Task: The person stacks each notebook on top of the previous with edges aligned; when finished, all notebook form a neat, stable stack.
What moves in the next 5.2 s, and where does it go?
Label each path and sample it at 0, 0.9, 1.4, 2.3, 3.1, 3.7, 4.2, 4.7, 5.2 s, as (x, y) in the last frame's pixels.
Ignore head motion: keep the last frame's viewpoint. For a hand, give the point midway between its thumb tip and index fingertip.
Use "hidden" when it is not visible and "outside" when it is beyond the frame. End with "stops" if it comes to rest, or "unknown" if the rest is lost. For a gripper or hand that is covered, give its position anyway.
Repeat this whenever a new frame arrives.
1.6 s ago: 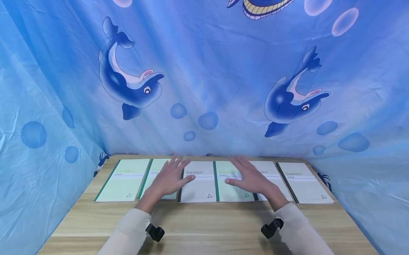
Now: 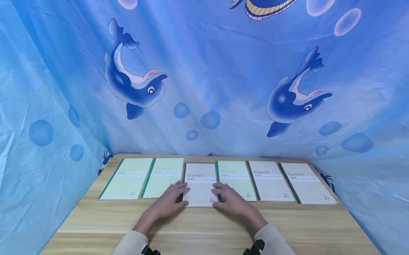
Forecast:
white Gambit notebook with dark spine: (199, 184) (199, 190) (200, 191) (200, 191) (199, 190) (198, 184) (199, 182) (212, 177) (232, 178)
left hand: (184, 197) (184, 203) (180, 207) (177, 204) (175, 202) (173, 198) (174, 197) (191, 192) (213, 190)
right hand: (208, 199) (209, 204) (212, 208) (216, 208) (216, 208) (213, 208) (216, 201) (230, 194) (250, 194)

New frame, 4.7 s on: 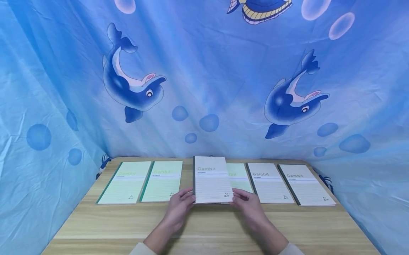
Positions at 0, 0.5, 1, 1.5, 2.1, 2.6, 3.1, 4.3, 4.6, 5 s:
white Gambit notebook with dark spine: (212, 179) (231, 180) (234, 182) stops
left hand: (190, 195) (212, 192) (214, 195) (215, 196) (215, 194) (215, 192) (215, 193) (216, 198) stops
right hand: (230, 196) (250, 196) (253, 196) (254, 196) (254, 196) (254, 194) (255, 195) (252, 198) stops

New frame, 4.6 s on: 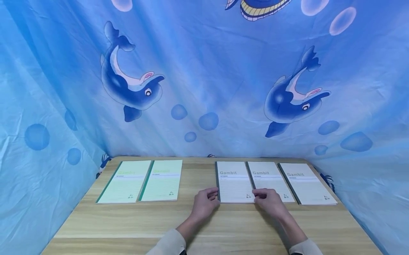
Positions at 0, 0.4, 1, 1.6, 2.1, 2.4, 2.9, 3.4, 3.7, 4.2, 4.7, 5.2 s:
white Gambit notebook with dark spine: (268, 181) (268, 181) (268, 181) (268, 181) (268, 181) (268, 185) (269, 188) (270, 191) (270, 191) (270, 192) stops
left hand: (215, 199) (215, 198) (212, 200) (249, 197) (259, 206) (260, 211) (264, 214) (265, 215) (264, 220) (263, 220) stops
right hand: (252, 198) (252, 197) (253, 194) (270, 189) (278, 197) (279, 199) (284, 201) (285, 203) (285, 204) (285, 204) (288, 205) (297, 205)

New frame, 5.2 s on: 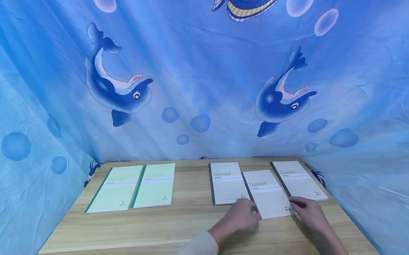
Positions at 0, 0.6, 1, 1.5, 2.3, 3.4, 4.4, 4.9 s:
white Gambit notebook with dark spine: (266, 193) (266, 193) (266, 193) (267, 190) (266, 184) (229, 182) stops
left hand: (256, 217) (256, 209) (258, 208) (258, 208) (250, 201) (211, 196) stops
right hand: (289, 203) (290, 204) (290, 204) (290, 204) (285, 199) (247, 191) (245, 191) (244, 192)

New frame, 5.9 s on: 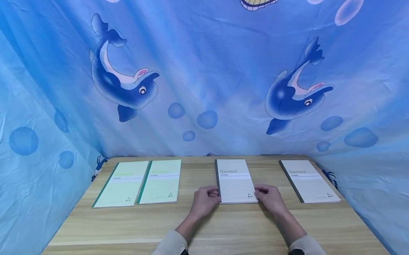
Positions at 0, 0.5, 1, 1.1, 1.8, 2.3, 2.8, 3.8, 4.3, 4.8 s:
light green notebook with green spine: (160, 181) (160, 181) (160, 181) (160, 181) (160, 181) (160, 181) (161, 181) (161, 182) (161, 180) (163, 173)
left hand: (216, 196) (216, 196) (213, 197) (211, 195) (167, 186) (143, 190) (139, 189) (137, 184) (139, 184) (139, 178)
right hand: (253, 192) (252, 191) (253, 188) (253, 185) (200, 187) (176, 187) (173, 191) stops

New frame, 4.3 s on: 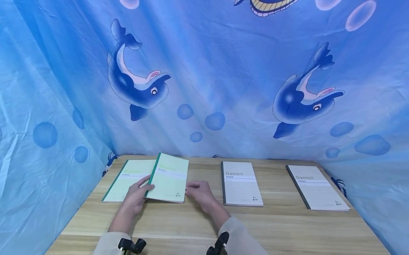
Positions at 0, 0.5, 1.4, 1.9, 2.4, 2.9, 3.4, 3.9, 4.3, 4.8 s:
light green notebook with green spine: (168, 178) (170, 172) (186, 169) (211, 174) (237, 180) (240, 181) stops
left hand: (147, 182) (148, 175) (164, 176) (191, 181) (217, 186) (222, 187) stops
right hand: (182, 191) (180, 188) (200, 179) (227, 185) (253, 191) (257, 192) stops

